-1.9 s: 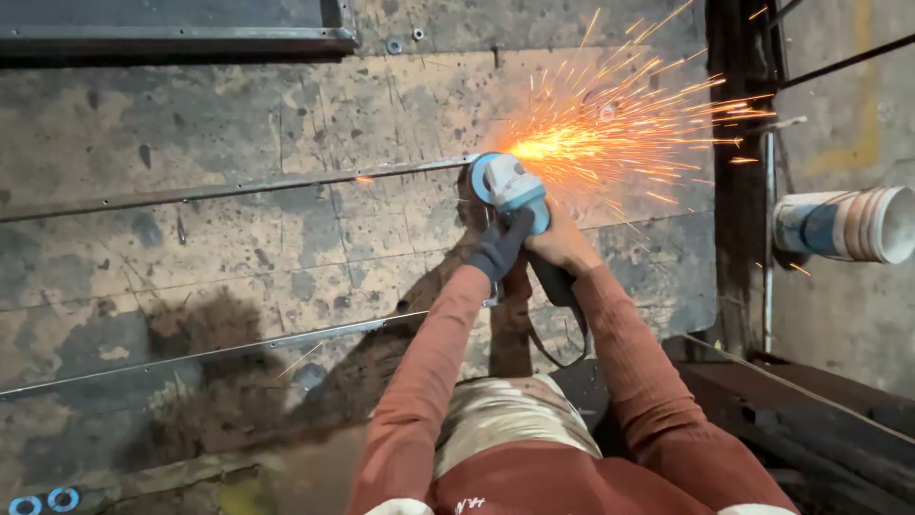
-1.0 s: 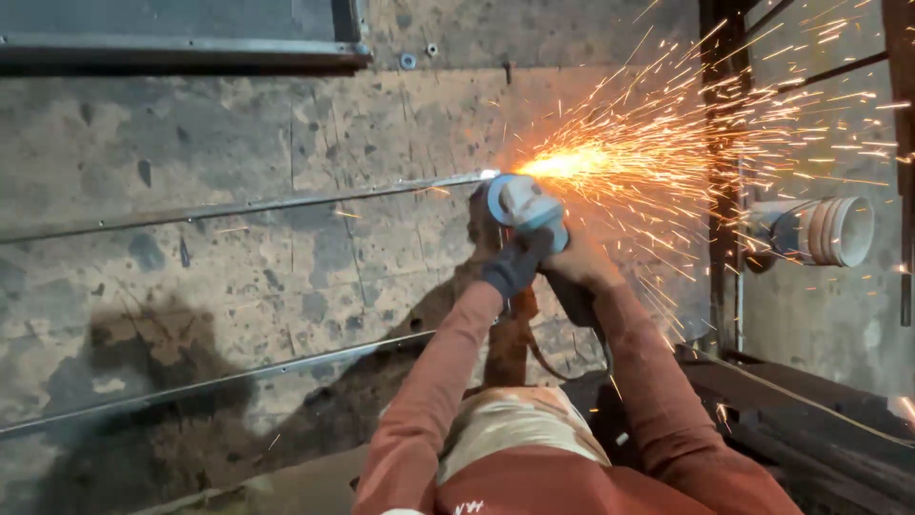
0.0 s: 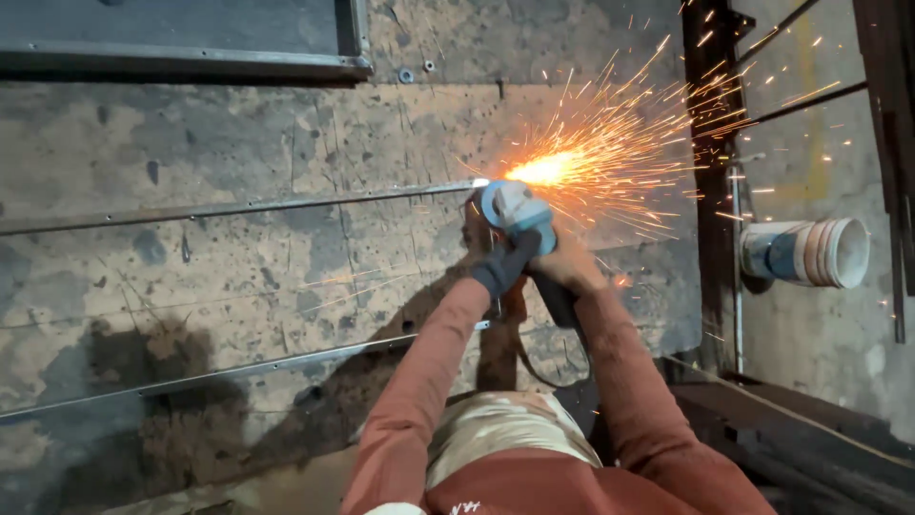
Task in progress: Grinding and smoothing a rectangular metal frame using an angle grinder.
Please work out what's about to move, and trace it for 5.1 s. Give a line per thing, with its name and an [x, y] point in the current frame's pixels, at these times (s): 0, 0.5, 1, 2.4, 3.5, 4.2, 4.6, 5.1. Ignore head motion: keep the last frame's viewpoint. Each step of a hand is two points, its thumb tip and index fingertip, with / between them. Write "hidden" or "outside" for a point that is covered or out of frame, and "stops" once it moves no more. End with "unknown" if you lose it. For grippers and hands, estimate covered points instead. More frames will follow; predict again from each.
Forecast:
blue and silver angle grinder: [526, 219] [518, 200] [521, 224] [403, 303] [319, 293] [230, 309] [188, 311] [215, 321]
left hand: [538, 230]/[542, 225] [527, 217]/[529, 217] [530, 240]/[535, 235] [428, 318]/[435, 306] [346, 321]/[358, 309] [256, 324]/[276, 311] [243, 326]/[264, 313] [241, 347]/[265, 350]
right hand: [521, 263]/[536, 225] [518, 245]/[532, 207] [522, 268]/[532, 240] [417, 351]/[423, 295] [331, 349]/[337, 293] [228, 357]/[237, 305] [184, 357]/[190, 311] [188, 384]/[221, 323]

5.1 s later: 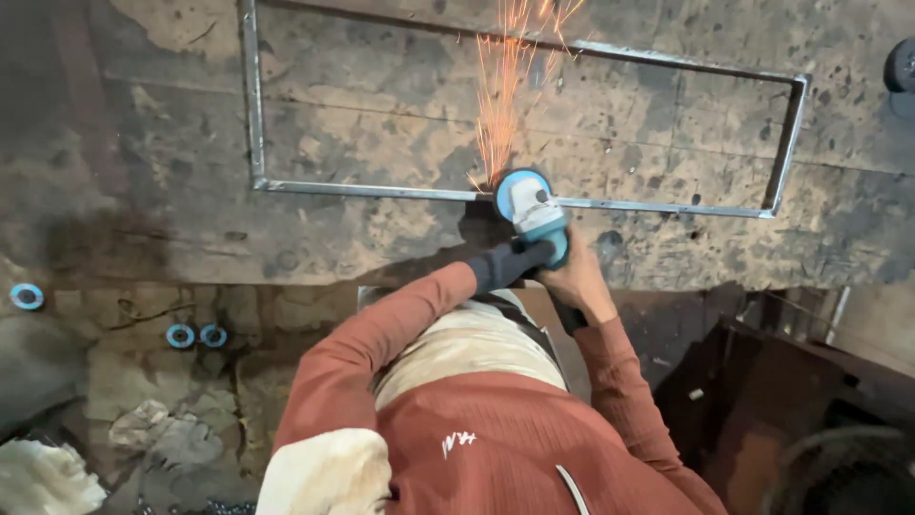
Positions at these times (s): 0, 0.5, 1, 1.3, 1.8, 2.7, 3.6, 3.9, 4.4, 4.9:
blue and silver angle grinder: [538, 220] [488, 205] [460, 201] [379, 184] [366, 170] [686, 222] [866, 137] [869, 130] [792, 101] [785, 105]
left hand: [550, 250]/[546, 256] [501, 241]/[507, 239] [476, 237]/[479, 242] [402, 210]/[414, 208] [393, 193]/[401, 187] [649, 264]/[644, 225] [607, 220]/[623, 170] stops
right hand: [531, 271]/[557, 225] [480, 251]/[505, 210] [455, 252]/[480, 207] [395, 229]/[401, 177] [384, 220]/[391, 162] [654, 250]/[677, 237] [835, 161]/[862, 157] [835, 153]/[858, 151] [767, 135]/[801, 113] [757, 136]/[794, 124]

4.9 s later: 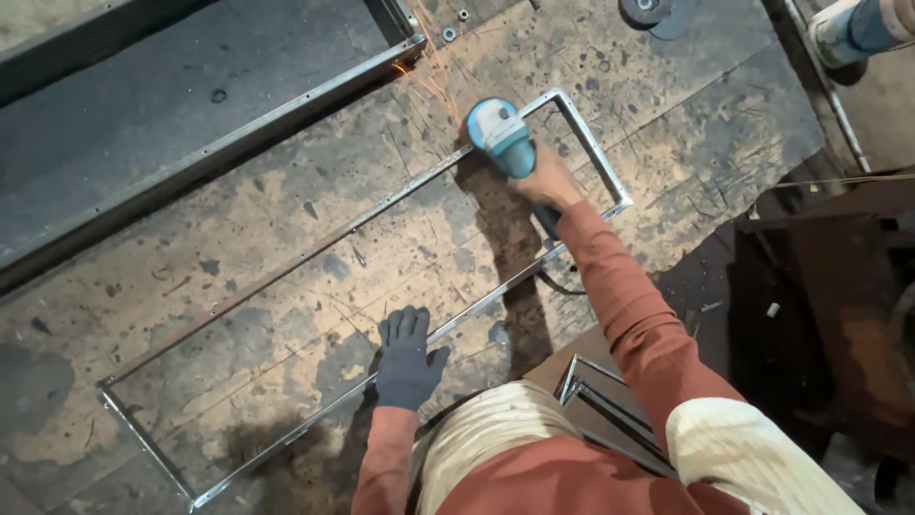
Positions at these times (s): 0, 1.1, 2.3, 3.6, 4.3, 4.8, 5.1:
blue and silver angle grinder: [508, 143] [386, 219] [374, 274] [340, 392] [303, 470] [324, 465] [332, 469]
left hand: [445, 350]/[424, 311] [393, 277]/[411, 266] [391, 291]/[402, 284] [373, 391]/[380, 367] [338, 467]/[348, 442] [362, 449]/[365, 428] [372, 458]/[384, 435]
right hand: [512, 179]/[531, 143] [400, 258]/[409, 209] [379, 316]/[391, 265] [344, 452]/[332, 403] outside/[303, 480] [341, 511]/[315, 474] outside/[316, 485]

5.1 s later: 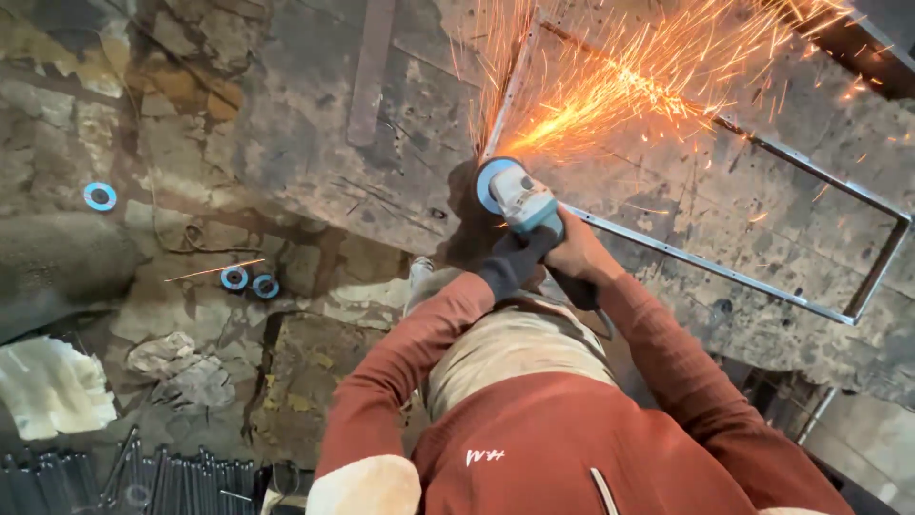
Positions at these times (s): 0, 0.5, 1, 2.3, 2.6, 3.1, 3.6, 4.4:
left hand: [552, 238]/[543, 233] [545, 269]/[545, 239] [550, 258]/[551, 232] [551, 236]/[558, 227] [555, 235]/[561, 232] [547, 226]/[548, 215] [556, 227]/[560, 217] [548, 229]/[550, 218]

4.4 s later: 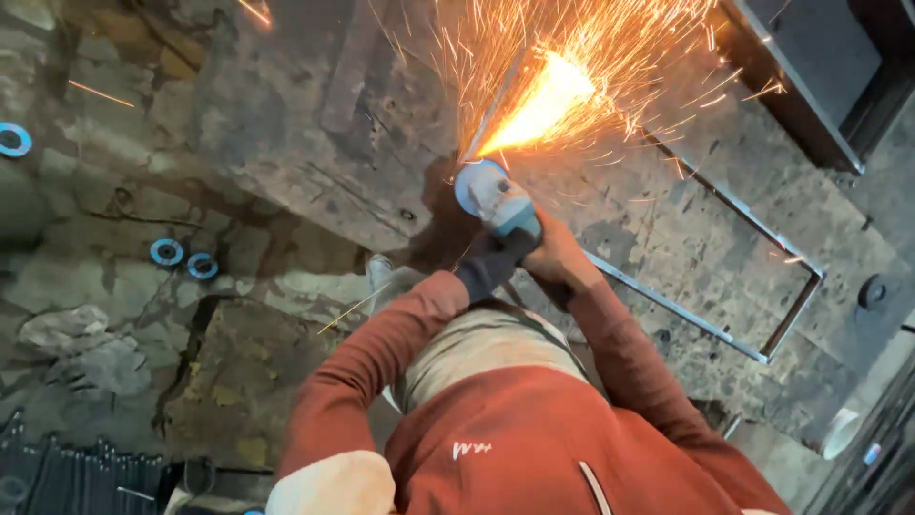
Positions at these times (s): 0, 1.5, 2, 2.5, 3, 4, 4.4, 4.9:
blue and silver angle grinder: [506, 210] [514, 213] [533, 147] [549, 140] [575, 89] [564, 76] stops
left hand: [531, 239]/[533, 228] [533, 246]/[534, 235] [548, 169]/[548, 170] [566, 167]/[555, 171] [575, 112]/[563, 133] [572, 114]/[559, 122] [573, 111]/[563, 114] [569, 114]/[556, 119]
right hand: [503, 255]/[510, 210] [510, 263]/[516, 225] [529, 192]/[533, 163] [539, 189]/[545, 160] [554, 135]/[568, 113] [548, 104]/[569, 87] stops

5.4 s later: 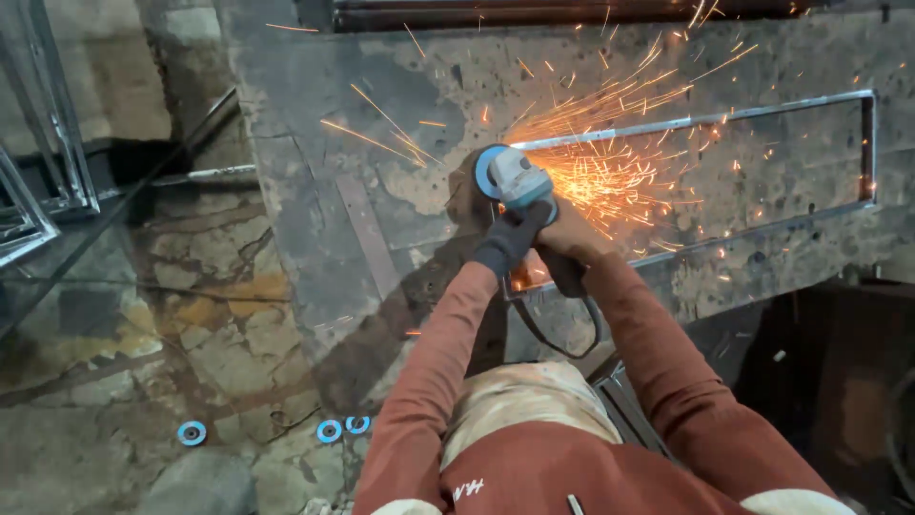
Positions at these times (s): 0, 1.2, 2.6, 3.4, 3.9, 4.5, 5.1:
blue and silver angle grinder: [523, 187] [524, 182] [519, 177] [524, 185] [514, 175] [523, 181] [513, 168]
left hand: [546, 206]/[540, 210] [546, 202]/[536, 201] [540, 206]/[539, 206] [541, 202]/[539, 195] [530, 198]/[530, 192] [538, 203]/[534, 195] [528, 191]/[528, 197]
right hand: [527, 232]/[529, 203] [528, 222]/[524, 196] [511, 229]/[511, 202] [527, 232]/[530, 196] [517, 226]/[519, 193] [522, 233]/[524, 199] [510, 216]/[519, 182]

